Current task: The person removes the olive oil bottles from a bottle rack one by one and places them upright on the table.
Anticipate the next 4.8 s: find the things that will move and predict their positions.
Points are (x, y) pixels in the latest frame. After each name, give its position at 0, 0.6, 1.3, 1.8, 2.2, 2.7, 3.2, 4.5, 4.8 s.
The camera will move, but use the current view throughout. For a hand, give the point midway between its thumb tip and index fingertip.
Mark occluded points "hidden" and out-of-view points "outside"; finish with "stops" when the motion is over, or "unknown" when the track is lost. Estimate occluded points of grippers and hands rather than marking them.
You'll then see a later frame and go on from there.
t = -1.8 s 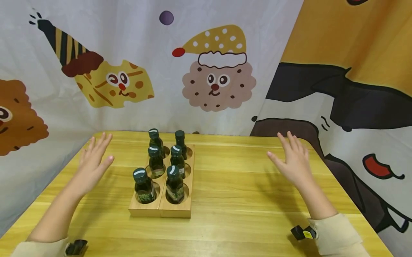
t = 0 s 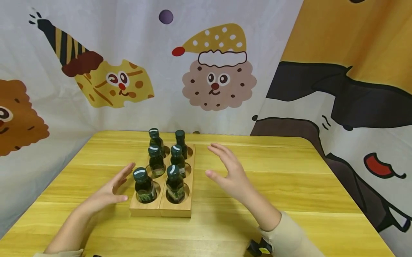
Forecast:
small green olive oil bottle: (175, 185) (175, 185) (175, 185) (175, 185) (175, 185) (176, 179) (184, 171) (207, 142) (207, 138)
left hand: (131, 179) (134, 189) stops
right hand: (208, 159) (186, 166) (174, 171) (172, 172) (172, 172) (173, 168) (182, 155) (208, 124) (209, 120)

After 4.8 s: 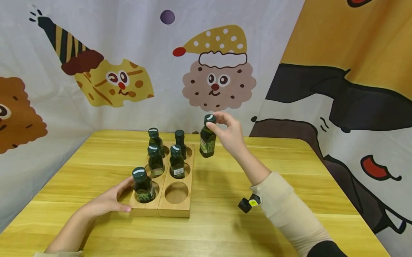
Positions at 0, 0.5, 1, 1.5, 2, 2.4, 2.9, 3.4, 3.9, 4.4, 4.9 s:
small green olive oil bottle: (207, 138) (208, 135) (208, 140) (209, 145) (210, 149) stops
right hand: (209, 120) (210, 118) (210, 124) (211, 131) (212, 135) (212, 137) (213, 135) (211, 130) (193, 139) (180, 147) (176, 150)

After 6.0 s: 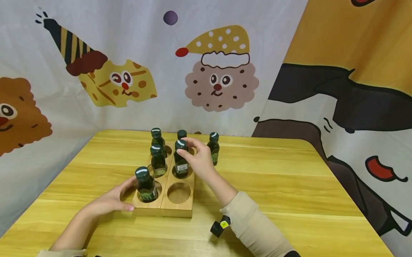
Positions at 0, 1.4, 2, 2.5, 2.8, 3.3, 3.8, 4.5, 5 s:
small green olive oil bottle: (181, 159) (205, 152) (223, 151) (230, 146) (231, 144) (232, 144) (232, 147) (231, 152) (231, 152)
right hand: (180, 146) (207, 135) (225, 135) (233, 131) (234, 129) (235, 129) (234, 134) (233, 139) (234, 139)

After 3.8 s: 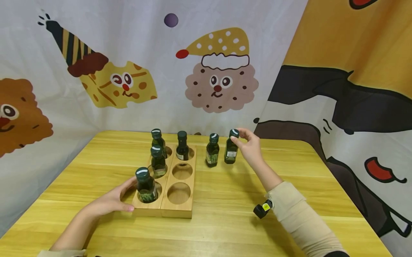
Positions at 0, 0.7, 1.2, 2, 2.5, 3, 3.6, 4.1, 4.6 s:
right hand: (234, 135) (233, 140) (234, 139) (229, 126) (204, 128) (187, 133) (184, 135) stops

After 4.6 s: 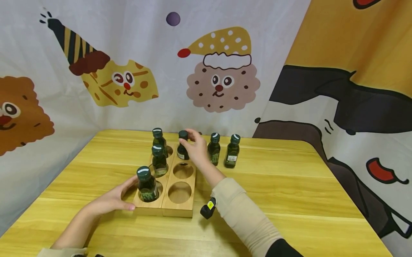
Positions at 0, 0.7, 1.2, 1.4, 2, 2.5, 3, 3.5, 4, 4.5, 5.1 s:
dark olive oil bottle with plain cap: (183, 146) (184, 143) (186, 141) (188, 141) (202, 141) (221, 141) (239, 138) (251, 138) (256, 137) (256, 140) (255, 146)
right hand: (182, 134) (183, 128) (185, 124) (188, 123) (204, 122) (225, 121) (245, 118) (257, 118) (263, 118) (262, 123) (260, 131)

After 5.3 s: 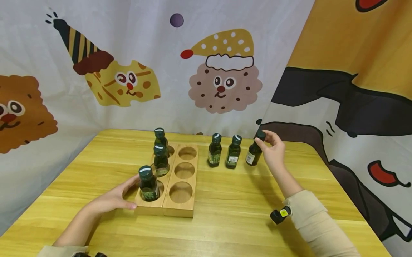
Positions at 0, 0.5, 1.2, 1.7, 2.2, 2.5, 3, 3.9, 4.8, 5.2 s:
right hand: (261, 135) (259, 139) (259, 140) (262, 132) (239, 136) (214, 144) (176, 158) (146, 172) (143, 172) (145, 164)

